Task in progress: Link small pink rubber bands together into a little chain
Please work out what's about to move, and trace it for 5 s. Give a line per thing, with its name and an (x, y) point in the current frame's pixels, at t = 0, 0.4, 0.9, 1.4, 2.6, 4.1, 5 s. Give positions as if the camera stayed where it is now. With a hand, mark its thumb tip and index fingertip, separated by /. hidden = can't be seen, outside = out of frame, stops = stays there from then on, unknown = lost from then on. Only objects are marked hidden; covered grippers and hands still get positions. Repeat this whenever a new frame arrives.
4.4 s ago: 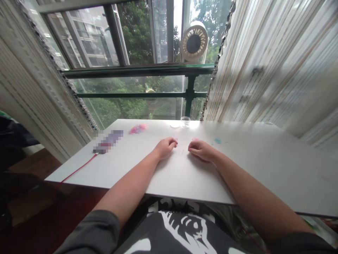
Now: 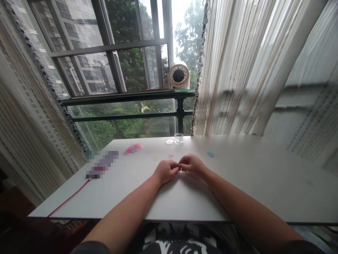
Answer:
left hand: (180, 169)/(181, 169) (180, 169)/(180, 170) (179, 170)/(181, 170) (178, 168)/(180, 169) (179, 171)/(180, 171) (168, 158)/(168, 159) (145, 149)/(146, 149)
right hand: (179, 167)/(179, 167) (181, 168)/(181, 169) (181, 168)/(182, 169) (182, 169)/(183, 170) (183, 169)/(184, 170) (217, 150)/(215, 150) (217, 144)/(211, 151)

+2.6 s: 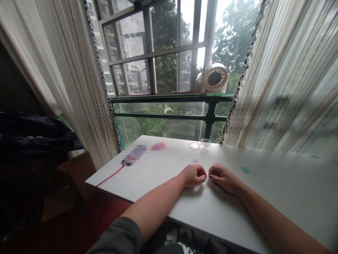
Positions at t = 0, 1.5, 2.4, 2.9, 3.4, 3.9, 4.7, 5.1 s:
small pink rubber bands: (208, 176) hidden hidden hidden hidden (203, 158) (204, 168) (205, 168)
left hand: (206, 178)/(206, 177) (194, 161)/(193, 162) (171, 148)/(172, 148) (167, 153)/(168, 149) (172, 153)/(173, 155) (201, 157)/(202, 161) (203, 168)/(202, 171) (203, 167)/(202, 171)
right hand: (210, 176)/(210, 178) (254, 165)/(251, 164) (256, 158)/(246, 164) (243, 156)/(240, 157) (218, 166)/(220, 172) (204, 162)/(203, 162) (206, 170)/(207, 171) (207, 170)/(207, 171)

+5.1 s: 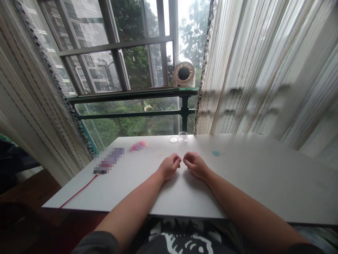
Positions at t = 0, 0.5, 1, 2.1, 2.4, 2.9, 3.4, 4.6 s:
left hand: (181, 160)/(181, 163) (182, 162)/(181, 163) (180, 161)/(180, 162) (178, 159)/(177, 160) (172, 154)/(171, 157) (133, 141)/(136, 142) (139, 152)/(139, 152) (161, 152)/(162, 152)
right hand: (185, 162)/(185, 163) (185, 162)/(185, 163) (187, 160)/(185, 160) (220, 151)/(219, 152) (222, 151)/(220, 151) (176, 160)/(177, 164) (174, 171)/(176, 175) (173, 166)/(171, 162)

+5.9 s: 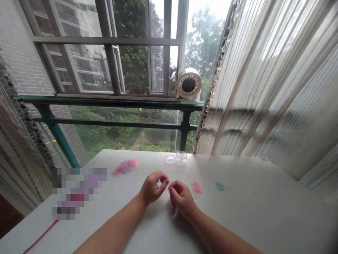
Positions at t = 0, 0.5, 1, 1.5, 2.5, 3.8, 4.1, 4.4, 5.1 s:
small pink rubber bands: (168, 185) (172, 188) (172, 188) (173, 189) (173, 190) (167, 203) stops
left hand: (169, 180)/(168, 182) (171, 191)/(171, 190) (169, 189)/(169, 191) (170, 189)/(170, 191) (171, 192)/(171, 193) (152, 181)/(153, 182) (145, 176)/(148, 176) (119, 170)/(118, 169) (117, 178)/(115, 175)
right hand: (169, 187)/(170, 191) (172, 187)/(172, 192) (174, 187)/(175, 192) (175, 188)/(176, 193) (174, 192)/(175, 196) (169, 204)/(172, 208) stops

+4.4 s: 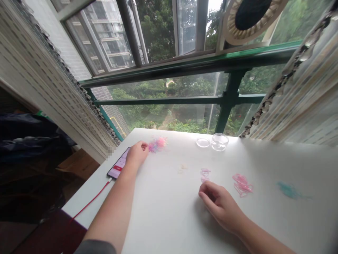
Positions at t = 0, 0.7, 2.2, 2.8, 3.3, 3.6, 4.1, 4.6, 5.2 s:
small pink rubber bands: (200, 193) (200, 192) (209, 182) (216, 172) (213, 176) (213, 177) (215, 177) stops
left hand: (147, 148)/(147, 147) (147, 155)/(145, 151) (206, 165)/(209, 162) (213, 174)/(215, 174) (216, 178)/(215, 182) (215, 180)/(215, 182) (215, 180)/(213, 183) stops
right hand: (201, 194)/(204, 201) (201, 194)/(204, 200) (210, 181)/(209, 179) (218, 175)/(217, 170) (218, 181)/(209, 173) (217, 181)/(211, 178) (219, 180)/(216, 178) (218, 180)/(215, 180) (218, 175)/(219, 179)

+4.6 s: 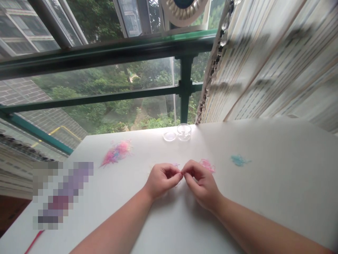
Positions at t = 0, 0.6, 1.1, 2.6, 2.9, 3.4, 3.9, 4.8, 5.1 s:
small pink rubber bands: (182, 173) (183, 171) (182, 171) (184, 172) (183, 175) (186, 173) (184, 173) (175, 186) (175, 184)
left hand: (183, 176)/(181, 179) (183, 175)/(181, 178) (182, 173)/(180, 176) (183, 175)/(182, 176) (181, 178)/(181, 177) (147, 169)/(149, 169) (153, 168)/(153, 164) (177, 186)/(174, 178) (177, 186)/(176, 179)
right hand: (186, 175)/(183, 176) (185, 170)/(187, 173) (185, 169)/(186, 173) (186, 168)/(187, 174) (188, 167)/(187, 175) (188, 168)/(188, 175) (186, 169)/(187, 177) (175, 191)/(174, 187) (176, 190)/(175, 192)

